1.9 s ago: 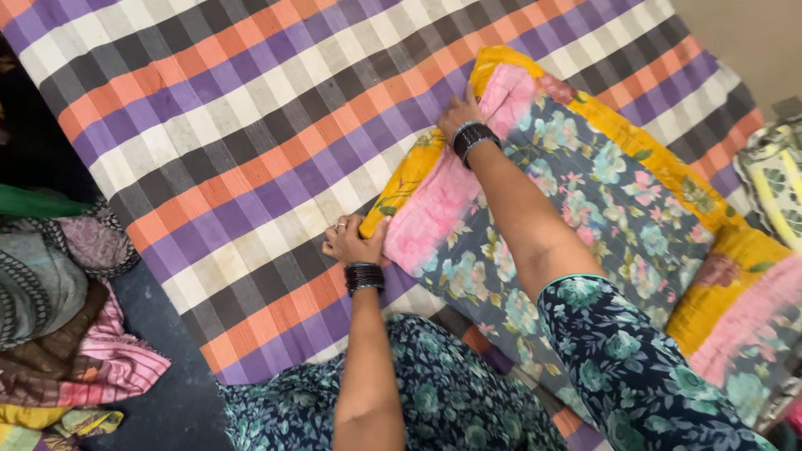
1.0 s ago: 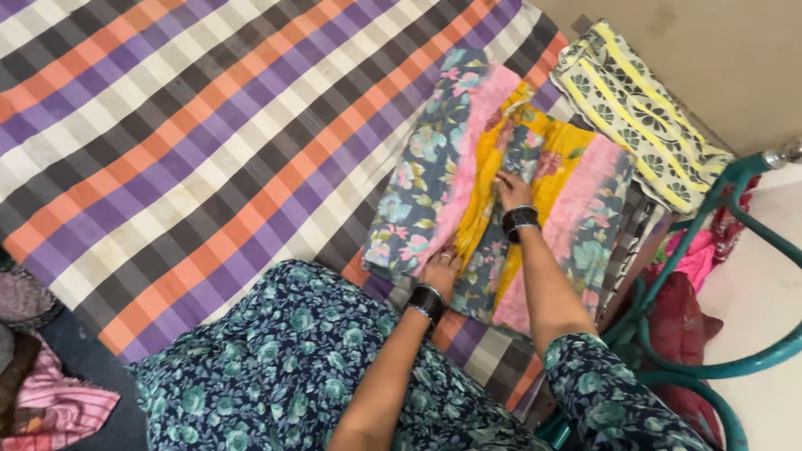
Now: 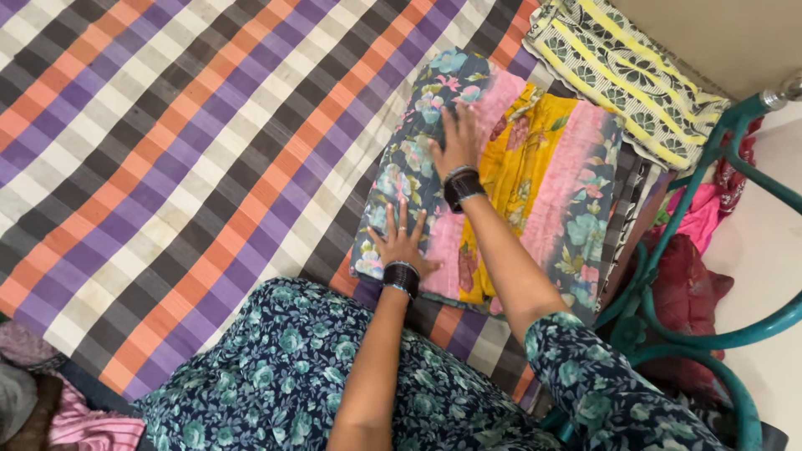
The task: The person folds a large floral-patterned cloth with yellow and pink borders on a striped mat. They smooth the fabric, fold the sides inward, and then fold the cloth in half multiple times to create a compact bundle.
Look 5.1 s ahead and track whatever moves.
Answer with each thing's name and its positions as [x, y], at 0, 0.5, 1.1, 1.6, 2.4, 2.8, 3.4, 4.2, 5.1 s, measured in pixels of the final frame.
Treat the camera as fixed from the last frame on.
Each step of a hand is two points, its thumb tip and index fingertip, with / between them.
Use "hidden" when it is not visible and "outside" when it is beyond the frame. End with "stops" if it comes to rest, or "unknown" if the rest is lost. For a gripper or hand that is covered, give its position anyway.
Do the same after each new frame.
floral cloth with yellow and pink borders: [491, 188] [485, 181] [483, 175] [485, 178] [490, 180] [499, 183] [500, 187] [502, 176] [475, 182]
left hand: [440, 265]/[424, 207] [437, 272]/[419, 202] [436, 273]/[419, 201] [434, 268]/[419, 198] [437, 269]/[422, 198] [441, 283]/[429, 212] [410, 286]/[418, 227] [377, 232]/[365, 227] [435, 257]/[417, 227]
right hand: [432, 145]/[446, 109] [401, 133]/[431, 92] [417, 76]/[438, 56] [424, 59]/[433, 51] [454, 160]/[481, 136] [458, 182]/[482, 153] [467, 247]/[491, 221] [461, 243]/[473, 243] [446, 230]/[450, 225]

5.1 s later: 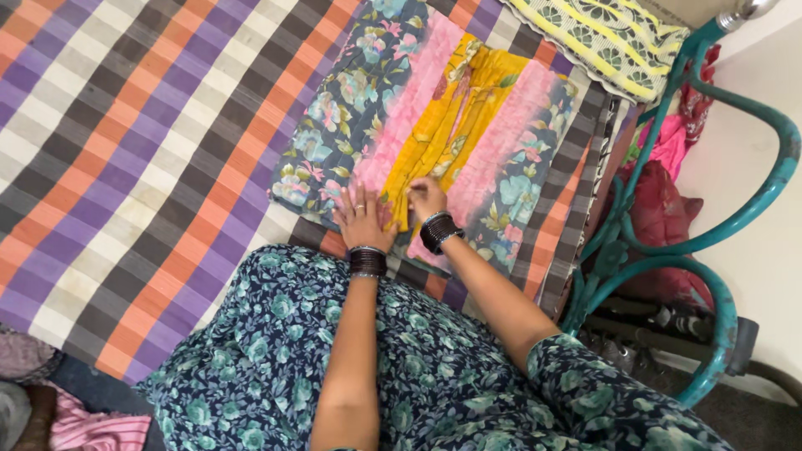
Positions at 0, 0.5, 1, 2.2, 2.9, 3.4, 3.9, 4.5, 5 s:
left hand: [394, 220]/[372, 192] [397, 221]/[380, 203] [398, 230]/[385, 209] [394, 230]/[385, 201] [380, 205]/[361, 192] [344, 198]/[320, 203] [303, 206]/[307, 210] [289, 199]/[297, 191] [292, 197]/[304, 196]
right hand: [408, 191]/[412, 186] [446, 138]/[459, 125] [427, 101]/[473, 76] [460, 97]/[478, 64] [433, 148]/[448, 128] [424, 142]/[437, 136] [428, 155]/[436, 155] [437, 155]/[443, 151] [438, 156]/[446, 157]

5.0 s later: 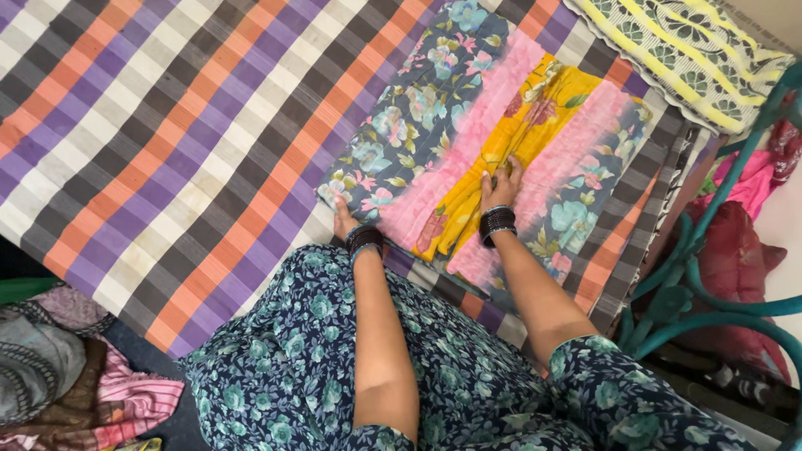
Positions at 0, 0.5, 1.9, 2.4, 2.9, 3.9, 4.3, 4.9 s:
floral cloth with yellow and pink borders: [486, 150] [480, 159] [492, 168] [469, 158] [439, 152] [472, 150] [467, 153] [446, 159]
left hand: [336, 198]/[347, 198] [420, 217]/[401, 179] [356, 197]/[331, 175] [331, 174]/[323, 160] [409, 223]/[409, 214] [496, 240]/[475, 190] [498, 246]/[473, 184] [494, 236]/[477, 187]
right hand: [485, 174]/[493, 175] [468, 174]/[465, 158] [403, 97]/[393, 94] [419, 63]/[404, 48] [499, 91]/[493, 87] [494, 162]/[510, 138] [497, 145]/[531, 106] [539, 60]/[556, 62]

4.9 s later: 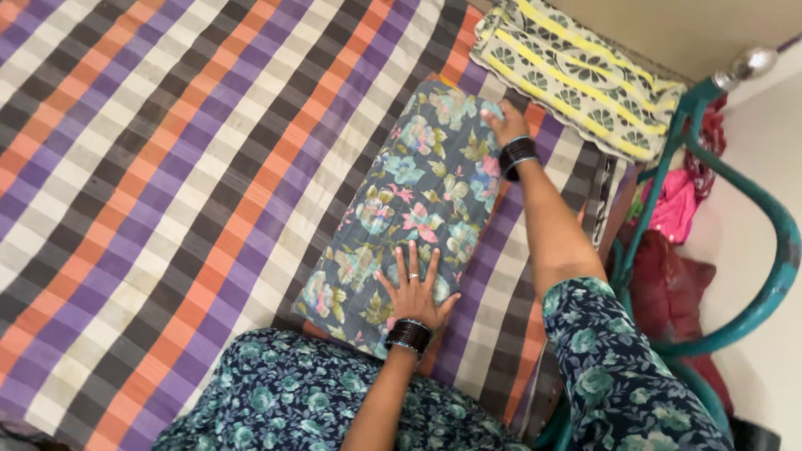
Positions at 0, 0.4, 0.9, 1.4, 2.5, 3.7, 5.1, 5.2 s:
floral cloth with yellow and pink borders: [403, 219] [399, 229] [402, 224] [410, 230] [416, 218] [427, 222] [416, 222] [419, 222]
left hand: [458, 297]/[434, 249] [456, 294]/[432, 252] [455, 299]/[431, 254] [448, 324]/[423, 275] [434, 318]/[428, 294] [473, 325]/[463, 308] [431, 307]/[433, 301] [421, 304]/[423, 302]
right hand: [482, 113]/[499, 113] [479, 115]/[483, 127] [480, 146]/[497, 126] [456, 251]/[488, 232] [448, 257]/[460, 252] [450, 275]/[480, 253] [475, 212]/[468, 208] [478, 217]/[470, 213]

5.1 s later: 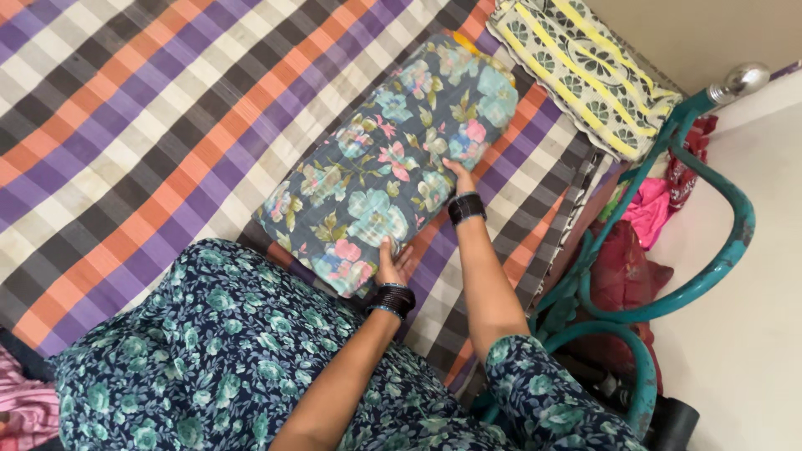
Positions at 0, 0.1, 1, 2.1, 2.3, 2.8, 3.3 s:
floral cloth with yellow and pink borders: [388, 160] [391, 160] [393, 175] [640, 9] [625, 36] stops
left hand: [384, 240]/[389, 240] [374, 235]/[378, 238] [321, 220]/[335, 213] [517, 49]/[480, 28] [495, 164]/[481, 126] [486, 211]/[473, 162] [488, 168]/[476, 142]
right hand: [446, 160]/[441, 157] [447, 165]/[442, 161] [466, 194]/[459, 192] [649, 93]/[631, 91] [592, 137]/[595, 140] [558, 143]/[594, 134] [541, 146]/[567, 136]

